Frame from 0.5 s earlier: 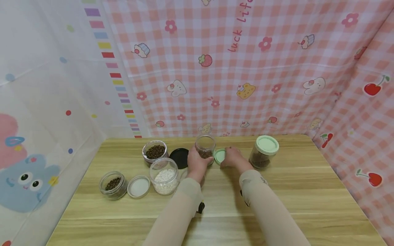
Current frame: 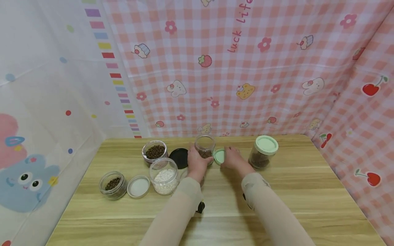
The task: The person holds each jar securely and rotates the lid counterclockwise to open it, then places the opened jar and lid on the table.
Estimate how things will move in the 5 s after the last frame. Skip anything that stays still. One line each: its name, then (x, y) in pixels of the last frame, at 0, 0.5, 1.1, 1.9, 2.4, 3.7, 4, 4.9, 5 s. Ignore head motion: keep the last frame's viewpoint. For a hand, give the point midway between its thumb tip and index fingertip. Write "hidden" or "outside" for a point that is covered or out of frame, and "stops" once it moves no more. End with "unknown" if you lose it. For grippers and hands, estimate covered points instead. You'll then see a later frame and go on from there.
clear jar of brown beans: (260, 156) (260, 156) (260, 156) (260, 156) (262, 157) (249, 173) (242, 178) (224, 192) (222, 194)
light green jar lid: (267, 145) (267, 145) (267, 145) (267, 145) (266, 144) (253, 161) (245, 166) (226, 180) (224, 181)
left hand: (202, 148) (204, 140) (232, 156) (245, 151) (251, 149) (242, 165) (235, 169) (216, 184) (214, 186)
right hand: (221, 155) (230, 155) (263, 180) (272, 151) (266, 148) (253, 167) (246, 172) (228, 185) (226, 187)

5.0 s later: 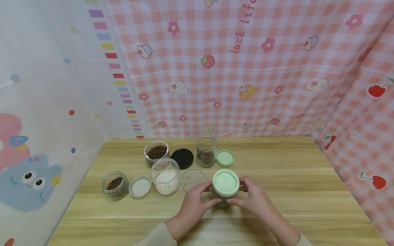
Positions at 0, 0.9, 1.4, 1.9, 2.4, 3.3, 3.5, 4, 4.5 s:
clear jar of brown beans: (223, 195) (210, 200) (209, 202) stops
light green jar lid: (226, 182) (211, 189) (211, 189) (210, 189) (211, 190) (211, 190) (210, 193) (211, 190) (210, 193)
left hand: (216, 187) (203, 195) (208, 192) (211, 190) (211, 192) stops
right hand: (228, 188) (215, 194) (212, 184) (202, 185) (203, 190) (202, 190) (202, 196) (202, 185) (203, 197)

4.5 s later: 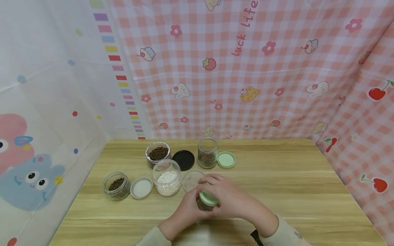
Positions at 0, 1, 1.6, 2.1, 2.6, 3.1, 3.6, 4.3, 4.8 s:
right hand: (204, 197) (201, 192) (203, 191) (200, 186) (203, 194) (204, 186) (201, 191) (203, 192) (203, 186)

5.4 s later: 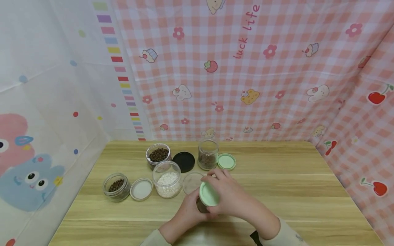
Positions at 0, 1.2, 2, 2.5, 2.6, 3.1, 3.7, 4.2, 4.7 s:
clear jar of brown beans: (207, 204) (212, 199) (212, 199) (212, 199) (212, 199) (212, 199) (211, 199) (218, 196) (226, 188)
light green jar lid: (212, 193) (237, 193) (230, 202) (231, 205) (232, 206) (232, 207) (232, 207) (237, 204) (244, 199)
left hand: (213, 196) (213, 195) (214, 196) (214, 197) (214, 196) (213, 196) (212, 197) (218, 193) (225, 186)
right hand: (203, 191) (232, 190) (227, 198) (227, 199) (228, 200) (230, 205) (228, 204) (234, 202) (241, 198)

